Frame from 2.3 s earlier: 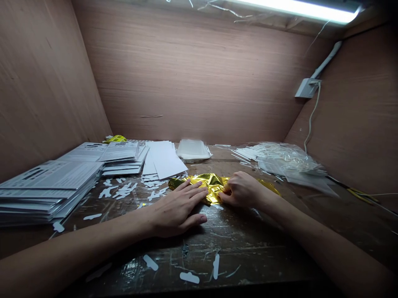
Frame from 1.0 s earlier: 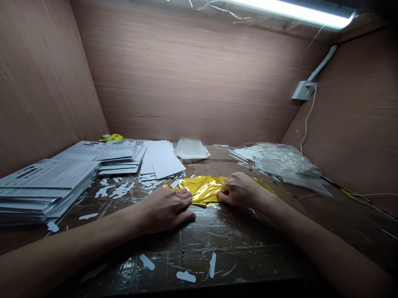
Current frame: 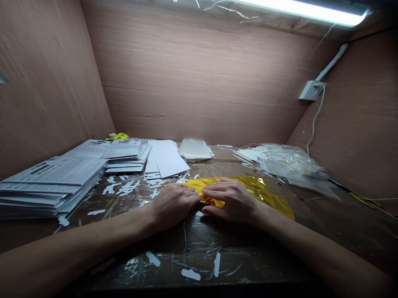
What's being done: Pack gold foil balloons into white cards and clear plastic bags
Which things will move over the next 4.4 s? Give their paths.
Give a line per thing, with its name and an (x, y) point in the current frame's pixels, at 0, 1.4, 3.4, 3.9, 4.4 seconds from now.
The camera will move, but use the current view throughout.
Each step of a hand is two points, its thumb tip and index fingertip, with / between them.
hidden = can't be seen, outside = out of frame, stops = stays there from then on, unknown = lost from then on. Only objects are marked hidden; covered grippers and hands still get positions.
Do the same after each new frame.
gold foil balloon: (215, 187) (216, 181) (211, 181) (206, 183) (210, 190)
left hand: (202, 201)/(200, 207) (195, 193)/(197, 181) (204, 215)/(207, 216) (201, 218)/(213, 216) (206, 236)/(216, 239)
right hand: (205, 208)/(203, 199) (216, 189)/(212, 190) (208, 203)/(205, 205) (212, 190)/(207, 191) (224, 169)/(234, 159)

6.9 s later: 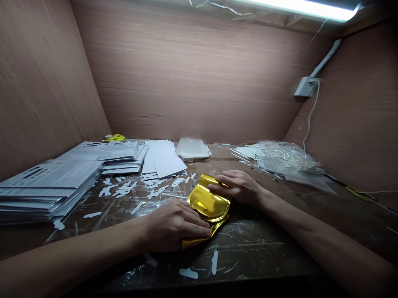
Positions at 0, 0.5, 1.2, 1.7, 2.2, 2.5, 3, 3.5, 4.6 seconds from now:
gold foil balloon: (209, 207) (207, 207) (208, 208) (211, 195) (216, 199) (220, 201) (219, 198) (222, 199) (210, 189)
left hand: (200, 239)/(215, 241) (201, 240)/(205, 234) (203, 239)/(210, 235) (217, 187)/(200, 194) (216, 194)/(208, 191) (219, 199)/(220, 204) (212, 198)/(221, 205) (218, 202)/(225, 209) (211, 185)/(211, 183)
right hand: (219, 188)/(210, 189) (218, 187)/(209, 188) (209, 193)/(201, 189) (214, 193)/(208, 194) (219, 198)/(214, 194) (220, 196)/(210, 187) (221, 188)/(224, 187) (218, 184)/(219, 172) (214, 184)/(211, 185)

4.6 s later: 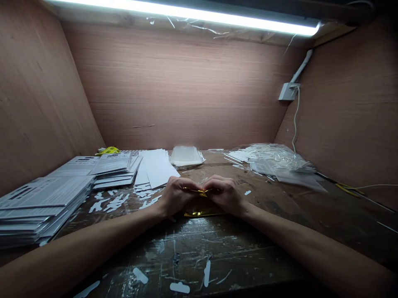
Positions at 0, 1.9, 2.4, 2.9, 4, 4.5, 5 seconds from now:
gold foil balloon: (202, 197) (207, 205) (209, 201) (208, 184) (201, 193) (212, 167) (196, 216)
white folding card: (160, 168) (160, 168) (160, 168) (160, 168) (155, 164) (181, 184) (182, 189)
left hand: (202, 193)/(203, 191) (202, 215)/(201, 223) (197, 207)/(198, 213) (196, 187)/(198, 193) (152, 182)/(156, 185) (180, 210)/(179, 220) (183, 199)/(182, 204)
right hand: (206, 191)/(202, 192) (218, 206)/(227, 205) (223, 209)/(206, 196) (211, 191)/(209, 185) (210, 193)/(200, 199) (216, 170)/(216, 167) (203, 224)/(196, 222)

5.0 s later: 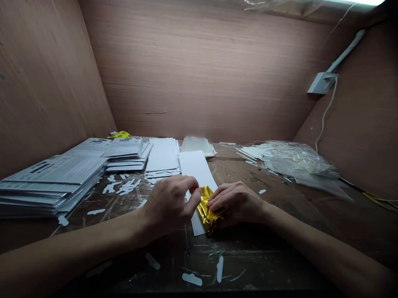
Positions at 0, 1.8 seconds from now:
gold foil balloon: (210, 209) (210, 219)
white folding card: (197, 180) (210, 200)
left hand: (198, 190)/(196, 196) (217, 225)/(210, 216)
right hand: (216, 218)/(209, 215) (217, 183)/(208, 187)

